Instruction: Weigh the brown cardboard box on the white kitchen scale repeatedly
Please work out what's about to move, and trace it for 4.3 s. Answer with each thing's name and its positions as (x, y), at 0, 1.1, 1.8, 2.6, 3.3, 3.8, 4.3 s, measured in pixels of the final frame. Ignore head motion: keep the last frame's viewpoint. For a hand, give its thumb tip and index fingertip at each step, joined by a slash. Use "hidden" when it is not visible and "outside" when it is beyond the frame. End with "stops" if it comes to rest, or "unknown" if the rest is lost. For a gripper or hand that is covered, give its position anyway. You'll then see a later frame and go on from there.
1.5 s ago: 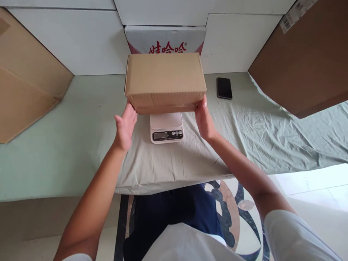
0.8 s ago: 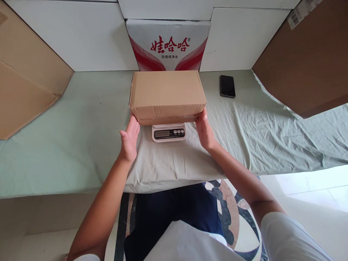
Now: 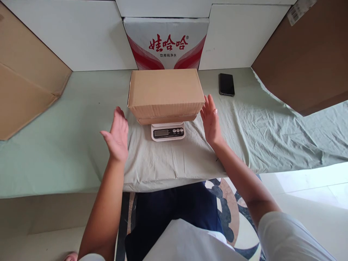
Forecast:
small brown cardboard box: (166, 96) (166, 96) (164, 58) (160, 77) (160, 76) (162, 77) (166, 84)
left hand: (92, 133)/(119, 106) (116, 129)/(133, 108) (116, 91)/(133, 70) (122, 82)/(130, 77) (119, 84)/(131, 77) (128, 81)/(141, 78) (118, 111)/(140, 96)
right hand: (217, 109)/(209, 92) (209, 112)/(200, 95) (205, 81)/(198, 59) (186, 83)/(187, 74) (193, 80)/(191, 73) (183, 83)/(182, 72) (199, 104)/(199, 81)

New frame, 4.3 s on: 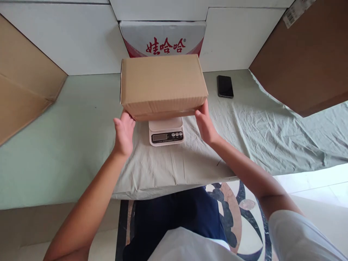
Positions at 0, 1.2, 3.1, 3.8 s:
small brown cardboard box: (163, 87) (162, 100) (162, 100) (156, 63)
left hand: (113, 117)/(137, 100) (117, 127)/(135, 109) (120, 130)/(137, 112) (112, 79)/(131, 71)
right hand: (198, 108)/(198, 84) (194, 117)/(194, 96) (200, 114)/(193, 94) (191, 67)/(185, 54)

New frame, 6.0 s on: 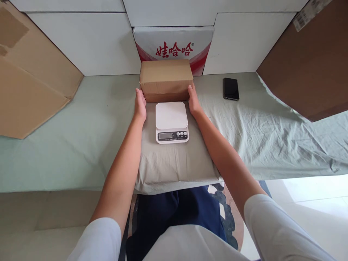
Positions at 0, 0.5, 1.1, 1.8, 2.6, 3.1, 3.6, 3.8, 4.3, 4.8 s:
small brown cardboard box: (166, 80) (169, 77) (169, 97) (171, 99) (171, 99) (170, 99) (171, 99) (171, 99) (172, 90) (166, 77)
left hand: (134, 88)/(146, 83) (121, 105)/(140, 89) (128, 125)/(143, 108) (125, 124)/(140, 107) (116, 121)/(131, 103) (122, 121)/(139, 105) (126, 122)/(143, 107) (128, 122)/(144, 108) (118, 118)/(142, 102) (130, 85)/(146, 83)
right hand: (189, 85)/(186, 77) (204, 96)/(197, 78) (203, 113)/(196, 97) (206, 113)/(201, 95) (209, 112)/(206, 95) (209, 110)/(205, 95) (207, 112)/(200, 95) (207, 111)/(199, 95) (209, 107)/(200, 89) (191, 83)/(189, 69)

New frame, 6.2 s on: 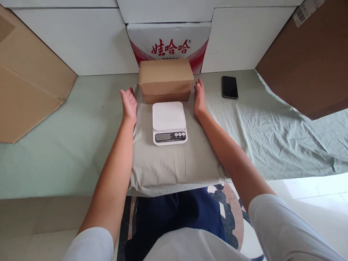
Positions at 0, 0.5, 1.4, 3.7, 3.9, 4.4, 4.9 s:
small brown cardboard box: (166, 80) (166, 80) (166, 80) (160, 69) (166, 86) (168, 100) (169, 102)
left hand: (119, 88)/(133, 84) (118, 89)/(134, 84) (122, 88)/(136, 85) (123, 102)/(133, 83) (123, 123)/(138, 100) (127, 133)/(142, 111) (128, 134)/(143, 112)
right hand: (199, 84)/(197, 76) (198, 84)/(195, 77) (198, 84)/(194, 77) (199, 80)/(194, 60) (203, 107)/(199, 83) (201, 122)/(201, 100) (200, 122)/(200, 101)

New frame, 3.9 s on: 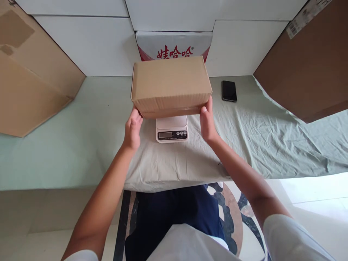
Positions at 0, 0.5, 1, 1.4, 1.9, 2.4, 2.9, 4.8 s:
small brown cardboard box: (171, 87) (172, 100) stops
left hand: (131, 119)/(144, 99) (134, 128)/(148, 110) (135, 129)/(148, 111) (135, 129)/(148, 110) (135, 129)/(149, 110) (129, 128)/(138, 106) (120, 125)/(130, 105) (128, 126)/(144, 107)
right hand: (204, 106)/(201, 85) (202, 121)/(202, 101) (201, 121)/(202, 102) (202, 120)/(201, 102) (202, 118)/(200, 101) (209, 117)/(209, 100) (213, 114)/(212, 99) (210, 115)/(206, 98)

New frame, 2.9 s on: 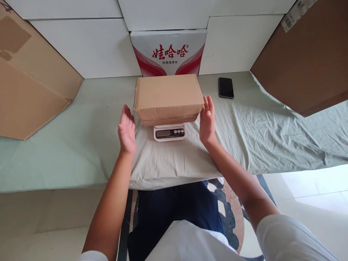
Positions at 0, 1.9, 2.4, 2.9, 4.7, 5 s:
small brown cardboard box: (169, 100) (169, 100) (169, 99) (169, 100) (165, 81) (165, 82)
left hand: (117, 124)/(126, 104) (125, 125)/(141, 106) unknown
right hand: (208, 111)/(208, 96) (206, 112)/(202, 95) (206, 111)/(200, 95) (205, 111)/(196, 96) (189, 83)/(187, 73) (190, 82)/(188, 75)

